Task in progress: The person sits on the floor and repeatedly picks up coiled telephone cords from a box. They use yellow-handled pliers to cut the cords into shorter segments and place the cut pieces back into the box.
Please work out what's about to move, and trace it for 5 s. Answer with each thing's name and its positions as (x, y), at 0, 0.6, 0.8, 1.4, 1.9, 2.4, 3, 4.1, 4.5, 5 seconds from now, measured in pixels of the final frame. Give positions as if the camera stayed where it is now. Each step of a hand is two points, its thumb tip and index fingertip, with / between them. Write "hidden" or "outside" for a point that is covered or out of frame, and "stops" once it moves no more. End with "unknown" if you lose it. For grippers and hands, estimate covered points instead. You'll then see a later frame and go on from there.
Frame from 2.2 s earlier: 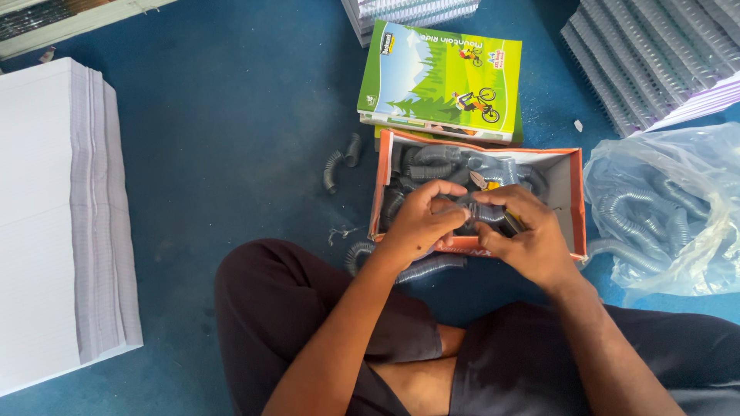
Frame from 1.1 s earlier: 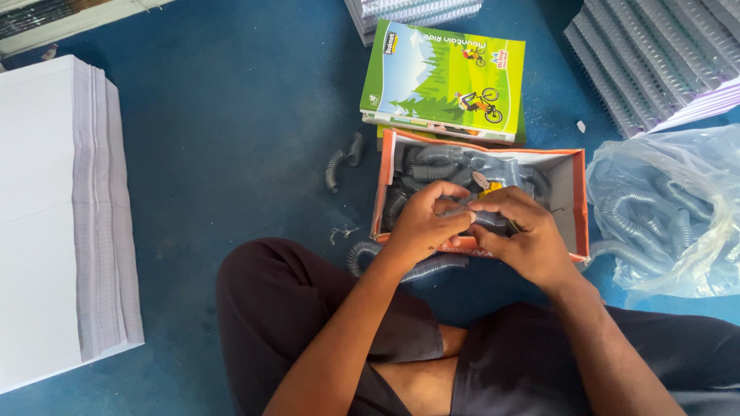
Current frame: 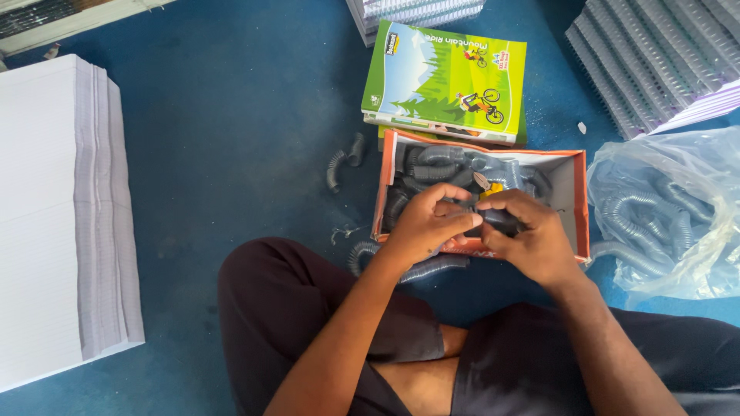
grey translucent spiral coil: (475, 215) (473, 218) (475, 217) (473, 216) (471, 217) (471, 215) (473, 214) (473, 213) (460, 207) (436, 215)
left hand: (475, 220)/(471, 198) (468, 223)/(468, 198) (473, 220)/(467, 198) (467, 220)/(466, 198) (479, 223)/(472, 199) (465, 222)/(474, 199) (475, 223)/(471, 201) (474, 223)/(474, 205) (460, 210)/(464, 206) (445, 195)/(444, 197)
right hand: (483, 231)/(482, 206) (474, 243)/(468, 211) (476, 235)/(477, 207) (482, 237)/(476, 206) (484, 236)/(480, 210) (490, 229)/(487, 202) (483, 232)/(481, 210) (490, 222)/(490, 195) (489, 215)/(503, 180) (489, 226)/(502, 206)

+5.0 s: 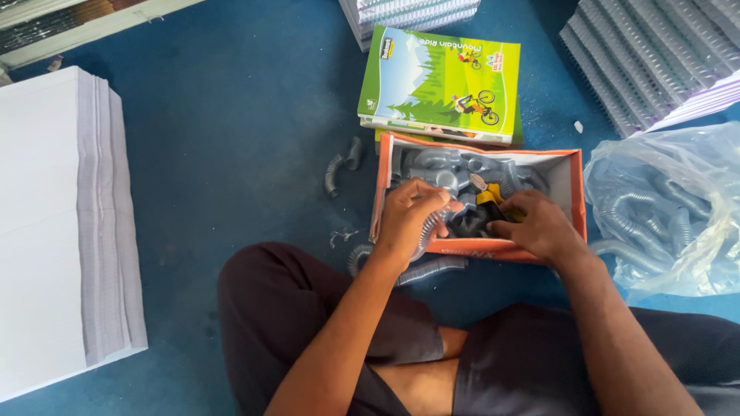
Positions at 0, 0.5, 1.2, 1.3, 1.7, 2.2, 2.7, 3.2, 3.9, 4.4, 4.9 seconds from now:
grey translucent spiral coil: (435, 216) (431, 212) (430, 211) (429, 211) (432, 212) (441, 206) (441, 204) (438, 204) (447, 228) (471, 215) (463, 209)
yellow-handled pliers: (490, 196) (500, 191) (483, 204) (483, 203) (482, 205) (488, 210) (491, 213) (492, 210) (496, 198) stops
left hand: (443, 196)/(443, 198) (438, 189)/(437, 195) (436, 185)/(437, 192) (436, 186)/(437, 193) (439, 189)/(441, 193) (455, 198)/(434, 179) (457, 206)/(445, 192) (452, 198)/(442, 184) (456, 198)/(457, 191) (466, 252)/(463, 211) (478, 227)/(475, 196)
right hand: (489, 227)/(501, 206) (492, 211)/(514, 191) (486, 228)/(492, 204) (486, 229)/(492, 205) (486, 228)/(491, 207) (491, 233)/(495, 200) (492, 231)/(496, 210) (495, 227)/(502, 201) (468, 233)/(472, 208) (542, 187)/(532, 192) (508, 199)/(501, 204)

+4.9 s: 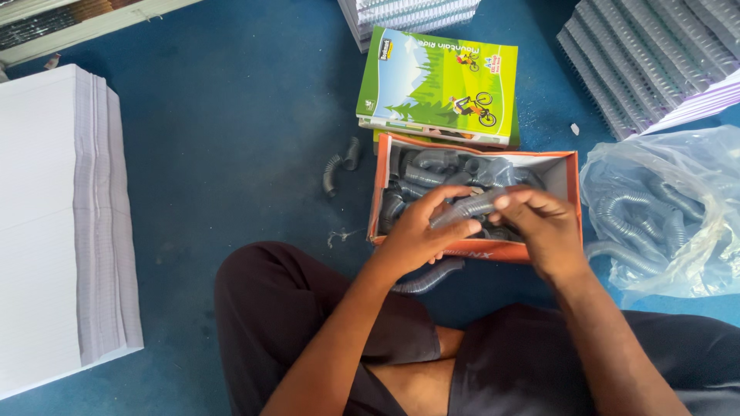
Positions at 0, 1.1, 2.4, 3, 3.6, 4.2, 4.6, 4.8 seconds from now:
left hand: (475, 228)/(472, 197) (459, 213)/(460, 206) (468, 221)/(465, 212) (462, 218)/(465, 208) (467, 218)/(466, 210) (468, 220)/(468, 212) (470, 219)/(470, 209) (473, 220)/(475, 209)
right hand: (504, 200)/(498, 205) (490, 218)/(483, 210) (487, 223)/(483, 217) (486, 220)/(484, 214) (484, 225)/(481, 219) (484, 226)/(480, 220) (481, 223)/(483, 218) (487, 220)/(488, 216)

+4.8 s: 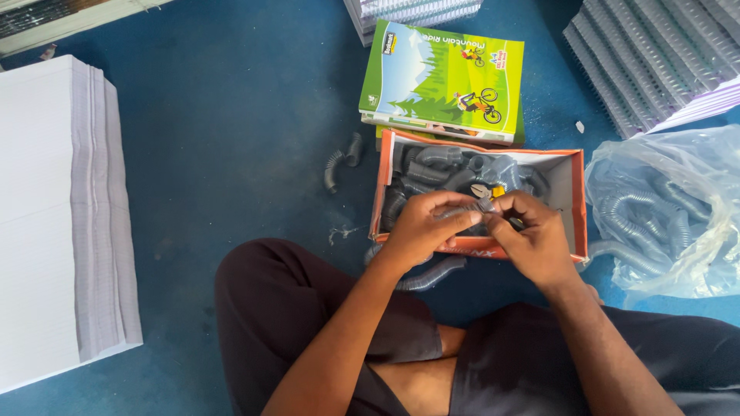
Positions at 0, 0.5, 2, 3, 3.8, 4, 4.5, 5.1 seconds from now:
left hand: (476, 218)/(477, 206) (470, 219)/(464, 191) stops
right hand: (490, 218)/(490, 214) (479, 230)/(483, 213) (485, 229)/(487, 206) (489, 223)/(493, 200) (482, 231)/(483, 207) (482, 231)/(486, 208) (470, 242)/(475, 210) (481, 235)/(483, 208)

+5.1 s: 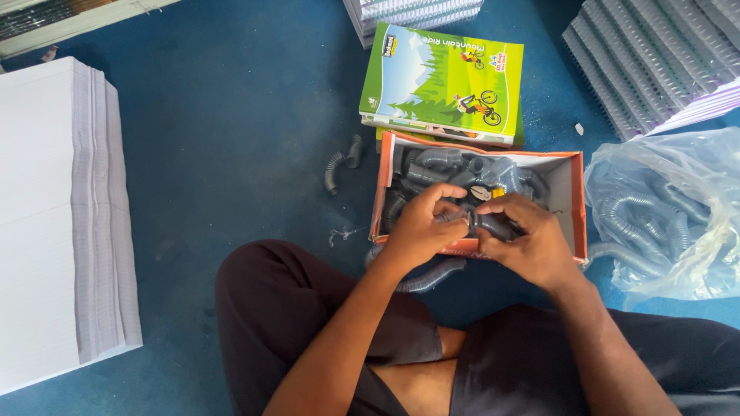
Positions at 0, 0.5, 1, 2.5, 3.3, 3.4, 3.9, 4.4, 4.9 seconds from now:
right hand: (481, 237)/(484, 210) (480, 239)/(478, 210) (478, 239)/(477, 205) (484, 229)/(486, 204) (480, 236)/(477, 209) (484, 231)/(484, 205) (465, 246)/(465, 213) (484, 233)/(482, 207) (483, 226)/(478, 205)

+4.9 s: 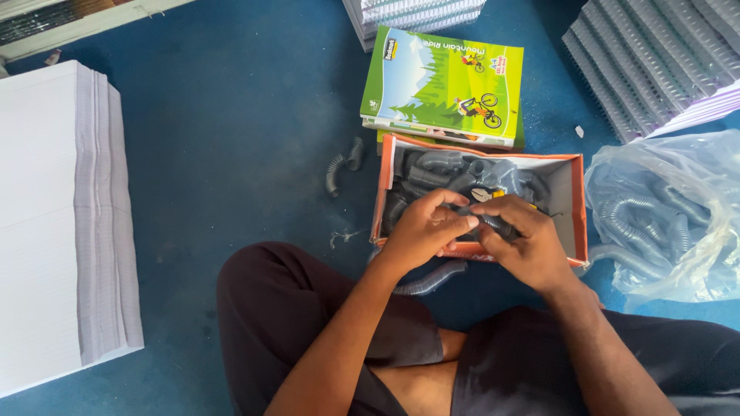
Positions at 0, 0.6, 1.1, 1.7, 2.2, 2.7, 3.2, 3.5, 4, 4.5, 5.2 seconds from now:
grey translucent spiral coil: (469, 215) (440, 221) (432, 217) (431, 216) (436, 218) (440, 218) (433, 227) (432, 234) (463, 236) (460, 231) (451, 208)
yellow-handled pliers: (498, 195) (498, 195) (497, 205) (491, 197) (482, 200) (481, 211) (490, 202) (496, 216) (503, 206) hidden hidden
left hand: (473, 224)/(468, 206) (450, 205)/(452, 199) (438, 190)/(437, 188) (432, 186)/(431, 182) (441, 191)/(438, 186) (444, 189)/(435, 180) (434, 180)/(438, 182) (434, 177)/(442, 183) (439, 173)/(460, 177) (468, 197)/(480, 216) (478, 213)/(472, 192)
right hand: (484, 229)/(479, 208) (504, 206)/(513, 187) (504, 231)/(509, 211) (495, 220)/(507, 202) (490, 228)/(495, 201) (480, 229)/(497, 213) (491, 221)/(502, 205) (479, 222)/(485, 206) (460, 251)/(470, 237) (474, 235)/(474, 209) (490, 214)/(485, 203)

